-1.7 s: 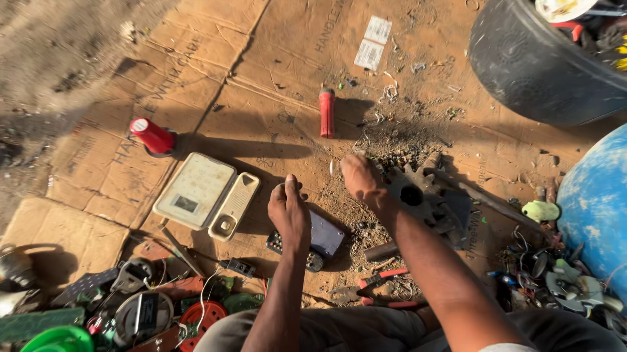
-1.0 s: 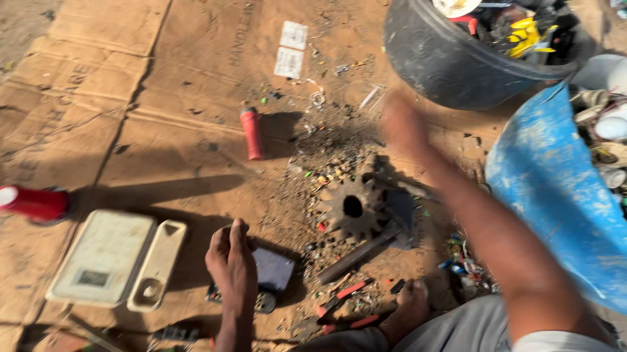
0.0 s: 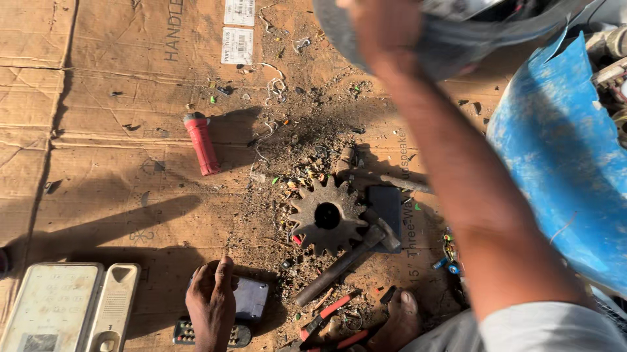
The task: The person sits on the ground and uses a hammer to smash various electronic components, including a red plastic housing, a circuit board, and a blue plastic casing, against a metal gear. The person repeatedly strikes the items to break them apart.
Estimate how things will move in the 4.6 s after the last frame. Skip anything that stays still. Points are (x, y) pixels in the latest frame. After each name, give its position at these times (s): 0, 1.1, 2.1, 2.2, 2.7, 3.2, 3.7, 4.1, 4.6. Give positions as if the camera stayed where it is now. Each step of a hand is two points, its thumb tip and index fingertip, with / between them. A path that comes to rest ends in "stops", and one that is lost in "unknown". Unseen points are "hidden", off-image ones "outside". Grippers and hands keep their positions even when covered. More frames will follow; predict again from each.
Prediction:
red plastic flashlight: (203, 144) (203, 144) (270, 240) (255, 245) (309, 216) (306, 206) (305, 202) (296, 211) (290, 198)
metal hammer: (356, 255) (356, 255) (356, 255) (356, 255) (360, 238) (395, 209) (368, 236) (342, 264) (331, 271)
black tub of scrap: (456, 24) outside stops
left hand: (224, 259)/(229, 271) (226, 267)/(222, 266) (287, 287)/(288, 276) (275, 289)/(275, 286) (313, 265)/(304, 252) (303, 256)/(294, 244) (303, 250)/(293, 240) (306, 255)/(298, 239) (308, 270)/(294, 244)
right hand: (342, 4)/(360, 4) (283, 235)/(281, 200) (314, 334)/(303, 302) (316, 302)/(339, 296) (344, 237)/(341, 245) (385, 255)/(394, 234) (360, 263)/(371, 260) (344, 285)/(349, 274) (333, 269)/(340, 263)

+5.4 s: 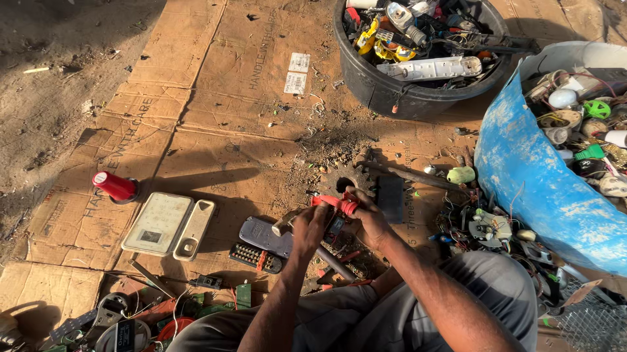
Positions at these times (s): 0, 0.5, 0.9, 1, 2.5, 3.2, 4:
red plastic flashlight: (334, 203) (330, 207) (328, 209) (330, 207) (320, 209) (291, 196) (263, 200)
left hand: (320, 206)/(321, 207) (324, 206)/(326, 221) (326, 208)/(322, 225) (321, 206)/(325, 224) (328, 206)/(333, 213) (301, 198)/(300, 203) (279, 199)/(279, 202)
right hand: (350, 212)/(346, 188) (338, 216)/(348, 203) (340, 217)/(339, 211) (345, 217)/(344, 215) (338, 224)/(334, 210) (312, 248)/(312, 258) (200, 335)/(188, 323)

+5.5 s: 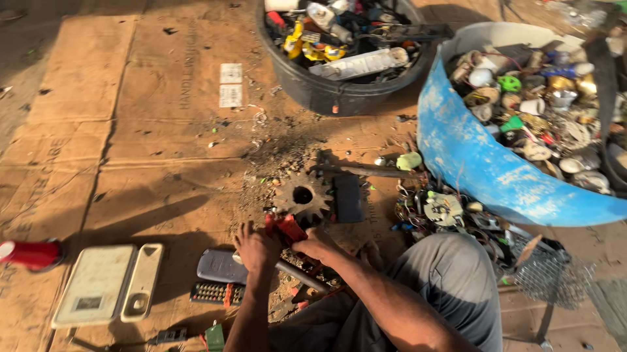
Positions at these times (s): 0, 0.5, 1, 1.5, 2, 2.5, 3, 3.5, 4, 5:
red plastic flashlight: (286, 228) (308, 212) (398, 61) stops
metal hammer: (280, 265) (280, 265) (280, 265) (270, 246) (217, 213) stops
dark blue flat plastic casing: (348, 198) (348, 198) (348, 198) (348, 198) (348, 198) (348, 198) (348, 198) (348, 198) (348, 198) (275, 208)
left hand: (269, 230)/(266, 230) (276, 218)/(278, 218) (235, 234)/(231, 240) (207, 237)/(206, 240) (202, 227)/(195, 230) (256, 229)/(259, 234) (268, 227)/(268, 225) (274, 232)/(273, 227) (219, 249)/(209, 245) (262, 231)/(261, 229)
right hand: (293, 247)/(296, 244) (304, 211)/(307, 219) (289, 246)/(282, 246) (294, 264)/(297, 252) (244, 240)/(245, 236) (259, 204)/(259, 206) (296, 261)/(293, 253) (295, 230)/(291, 233) (368, 88)/(354, 88) (285, 245)/(289, 242)

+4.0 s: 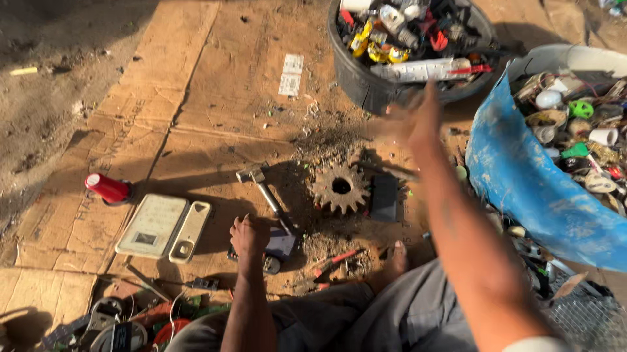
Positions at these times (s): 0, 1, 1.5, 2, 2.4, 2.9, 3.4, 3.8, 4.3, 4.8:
metal hammer: (265, 192) (265, 192) (264, 194) (363, 173) (347, 193) (351, 181) (348, 189) (446, 190) (366, 181) (397, 176)
dark blue flat plastic casing: (384, 198) (315, 193) (221, 185) (319, 186) (321, 193) (322, 186) (322, 195) (329, 188) (329, 187) (335, 184)
left hand: (261, 218)/(252, 214) (304, 208)/(303, 206) (217, 203)/(219, 200) (298, 198)/(301, 193) (306, 200)/(307, 204) (310, 203)/(310, 205) (308, 196)/(310, 204) (312, 201)/(312, 209) (317, 205)/(315, 198) (323, 203)/(318, 200)
right hand: (428, 88)/(414, 87) (321, 227)/(324, 225) (267, 221)/(276, 216) (365, 209)/(369, 209) (351, 216)/(357, 217) (355, 203)/(366, 216) (353, 211)/(364, 219) (399, 212)/(388, 206) (361, 211)/(368, 225) (377, 204)/(375, 210)

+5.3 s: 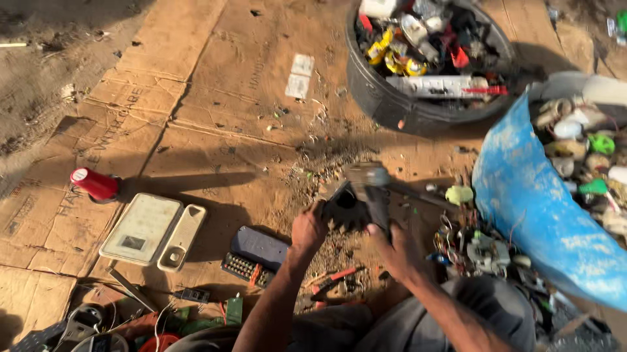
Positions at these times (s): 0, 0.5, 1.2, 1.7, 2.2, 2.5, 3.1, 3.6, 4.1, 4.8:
metal hammer: (375, 198) (479, 224) (359, 208) (368, 212) (402, 207) (385, 197) (406, 195) (392, 202) (356, 204) (354, 210)
dark blue flat plastic casing: (335, 194) (340, 193) (332, 203) (333, 203) (340, 192) (310, 195) (308, 196) (312, 205) (322, 200) (323, 203)
left hand: (326, 213)/(322, 204) (319, 211)/(318, 213) (326, 217)/(323, 212) (323, 218)/(321, 215) (320, 213)/(320, 214) (306, 210)/(304, 214) (318, 218)/(298, 204) (316, 211)/(311, 207) (322, 216)/(317, 212) (323, 215)/(319, 221)
right hand: (370, 228)/(375, 229) (425, 241)/(411, 233) (372, 228)/(379, 242) (376, 218)/(378, 230) (381, 222)/(377, 230) (375, 223)/(376, 238) (393, 217)/(392, 233) (381, 221)/(381, 237) (364, 236)/(377, 240) (362, 242)/(373, 245)

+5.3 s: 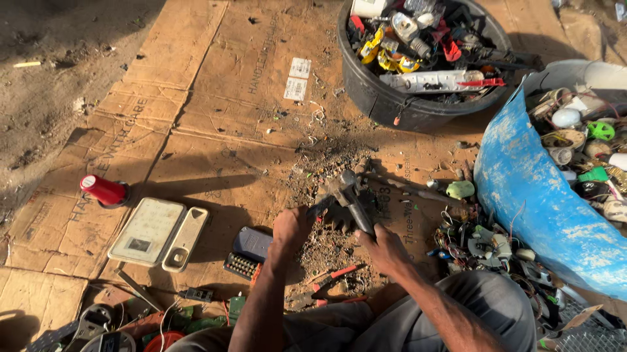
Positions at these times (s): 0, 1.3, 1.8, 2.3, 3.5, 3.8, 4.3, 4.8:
metal hammer: (354, 201) (364, 181) (337, 189) (366, 209) (347, 245) stops
dark blue flat plastic casing: (319, 206) (327, 201) (324, 196) (330, 189) (309, 227) (299, 223) (299, 196) (286, 200)
green circuit board: hidden hidden hidden hidden (358, 220) (356, 228) (342, 222) (320, 255)
left hand: (314, 212)/(307, 217) (311, 211)/(308, 217) (316, 210)/(308, 217) (323, 209)/(316, 205) (283, 201)/(285, 191) (265, 200)/(275, 194) (317, 204)/(304, 186) (294, 206)/(295, 204)
right hand: (356, 233)/(369, 243) (392, 208)/(392, 217) (356, 233)/(366, 239) (347, 236)/(352, 241) (352, 231)/(367, 196) (352, 240)/(372, 206) (345, 239)/(364, 194) (330, 264)/(320, 248)

